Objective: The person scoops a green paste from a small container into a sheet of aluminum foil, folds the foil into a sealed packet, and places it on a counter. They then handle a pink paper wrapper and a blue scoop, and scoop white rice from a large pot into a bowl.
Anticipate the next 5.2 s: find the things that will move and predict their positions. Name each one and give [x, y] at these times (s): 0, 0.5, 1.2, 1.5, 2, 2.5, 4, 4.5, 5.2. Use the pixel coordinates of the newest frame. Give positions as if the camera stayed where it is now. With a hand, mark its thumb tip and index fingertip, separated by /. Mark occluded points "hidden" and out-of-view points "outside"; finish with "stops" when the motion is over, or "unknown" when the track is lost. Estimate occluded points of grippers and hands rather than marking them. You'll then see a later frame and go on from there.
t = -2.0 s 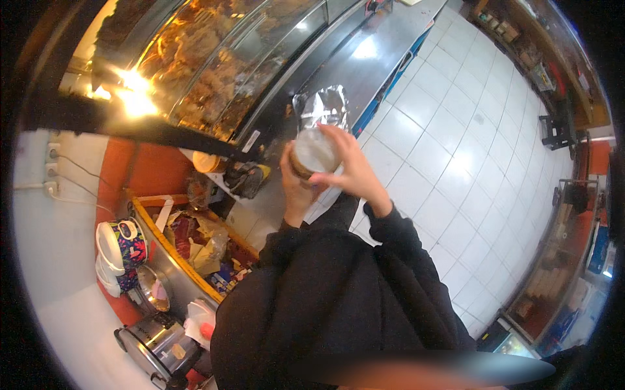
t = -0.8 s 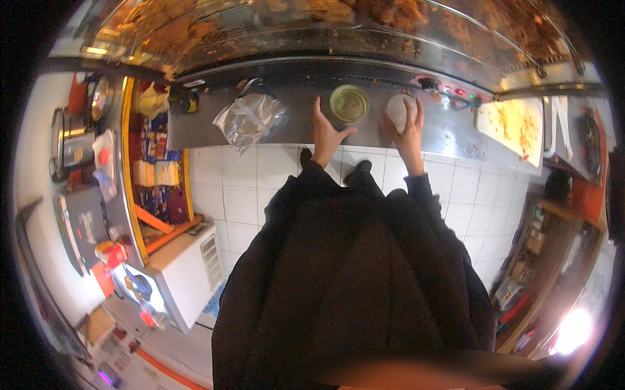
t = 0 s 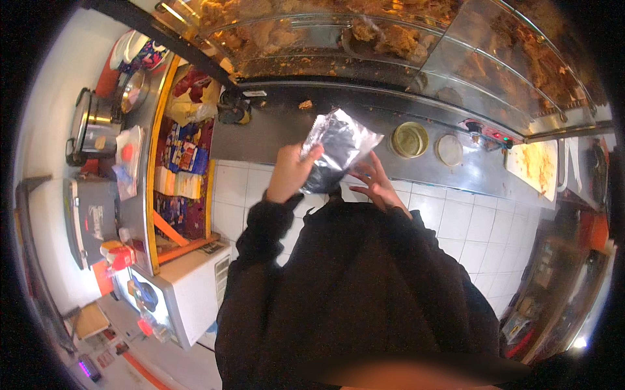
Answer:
silver foil pouch: [337, 149] [399, 161] [419, 167] [400, 176] [391, 173] [442, 177] [441, 150] [436, 150] [435, 157]
left hand: [323, 149]/[318, 151] [384, 172]/[381, 153] [408, 157]/[413, 145] [381, 165]/[382, 151] [371, 134]/[368, 138] [424, 190]/[423, 129] [425, 149]/[436, 150] stops
right hand: [373, 184]/[369, 154] [411, 169]/[389, 152] [418, 176]/[407, 167] [406, 171]/[385, 172] [407, 169]/[376, 159] [444, 174]/[418, 182] [452, 163]/[467, 124] [439, 165]/[455, 124] [442, 160]/[450, 151]

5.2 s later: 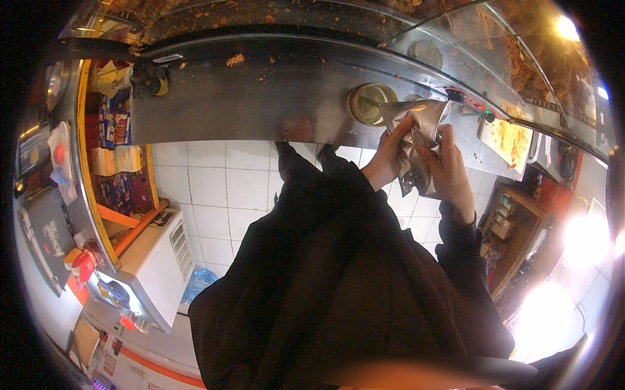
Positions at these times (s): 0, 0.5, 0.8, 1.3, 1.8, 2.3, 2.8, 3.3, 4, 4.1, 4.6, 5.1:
left hand: [406, 118]/[420, 119] [407, 120]/[420, 121] [403, 118]/[416, 122] [406, 118]/[420, 122] [407, 119]/[419, 124] [404, 114]/[418, 122] [407, 120]/[418, 127] [406, 122]/[413, 126] [416, 137]/[409, 129] [415, 133]/[409, 131] [412, 126]/[415, 130] [408, 136]/[410, 138]
right hand: [424, 145]/[437, 135] [422, 147]/[432, 135] [414, 162]/[433, 133] [412, 182]/[425, 151] [409, 179]/[416, 147] [408, 178]/[410, 149] [409, 177]/[418, 149] [405, 175]/[412, 150] [418, 160]/[419, 161] [416, 162]/[419, 164] [407, 159]/[418, 153] [396, 179]/[410, 154]

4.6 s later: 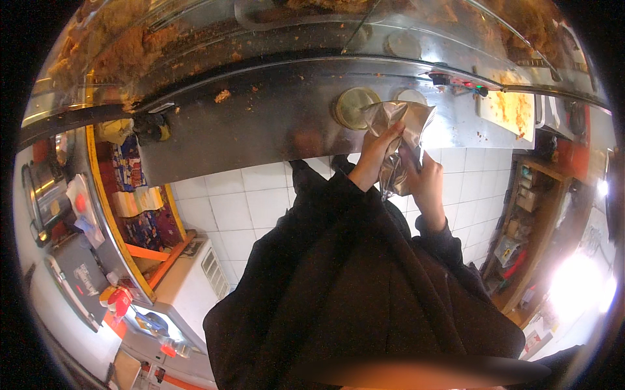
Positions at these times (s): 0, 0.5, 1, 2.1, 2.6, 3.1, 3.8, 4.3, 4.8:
right hand: [399, 155]/[411, 147] [394, 177]/[404, 149] [396, 172]/[406, 147] [389, 160]/[398, 155] [421, 149]/[416, 160] [410, 151]/[418, 147] [383, 177]/[411, 148] [383, 168]/[408, 139] [418, 147]/[417, 149]

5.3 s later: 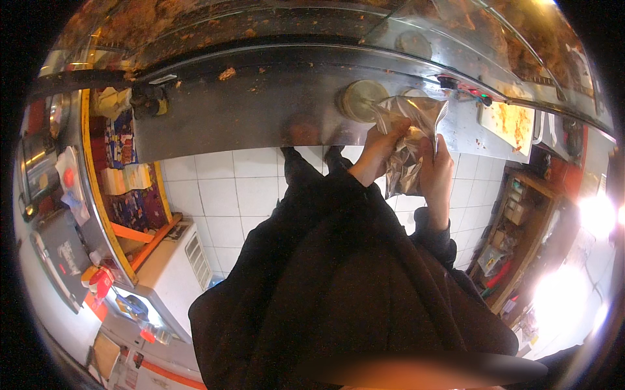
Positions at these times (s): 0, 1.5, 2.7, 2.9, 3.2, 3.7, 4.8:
silver foil pouch: [410, 142] [416, 147] [418, 134] stops
left hand: [408, 121]/[408, 123] [374, 112]/[401, 124] [377, 106]/[404, 109] [400, 107]/[407, 107] [405, 111]/[408, 108] [406, 110]/[408, 108] [413, 112]/[419, 112]
right hand: [425, 141]/[428, 136] [432, 137]/[429, 137] [427, 134]/[428, 125] [425, 136]/[427, 128] [409, 175]/[413, 156] [413, 180]/[418, 156] [422, 171]/[426, 163]

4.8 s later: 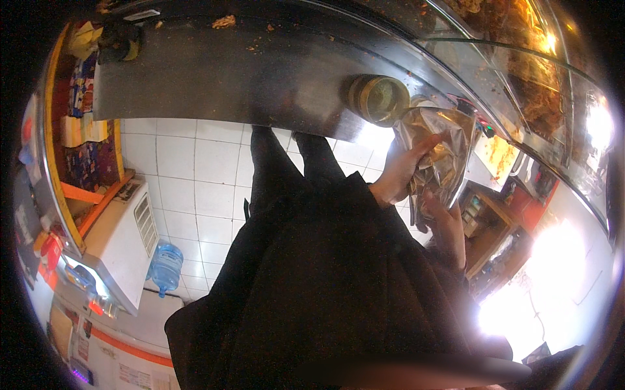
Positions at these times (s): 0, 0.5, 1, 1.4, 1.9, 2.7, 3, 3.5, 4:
left hand: [439, 136]/[439, 134] [414, 119]/[426, 126] [403, 115]/[433, 125] [400, 116]/[431, 125] [400, 116]/[431, 121] [424, 121]/[436, 127] [428, 124]/[440, 128] [431, 122]/[443, 131] [435, 125]/[440, 126]
right hand: [426, 197]/[428, 187] [443, 200]/[455, 194] [428, 202]/[439, 190] [427, 192]/[434, 185] [428, 195]/[432, 188] [431, 189]/[434, 178] [426, 195]/[429, 187] [444, 195]/[439, 187] [434, 187]/[432, 181]

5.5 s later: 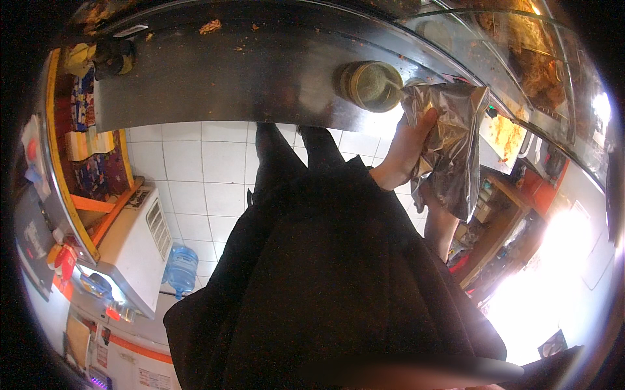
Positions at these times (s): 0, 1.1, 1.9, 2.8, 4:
silver foil pouch: [446, 145] [439, 146] [439, 142] [436, 137] [439, 135]
left hand: [430, 107]/[438, 110] [415, 97]/[441, 110] [387, 91]/[427, 101] [425, 102]/[430, 100] [411, 96]/[433, 104]
right hand: [425, 178]/[442, 162] [433, 168]/[443, 153] [435, 166]/[441, 154] [419, 167]/[430, 155] [419, 157]/[428, 150]

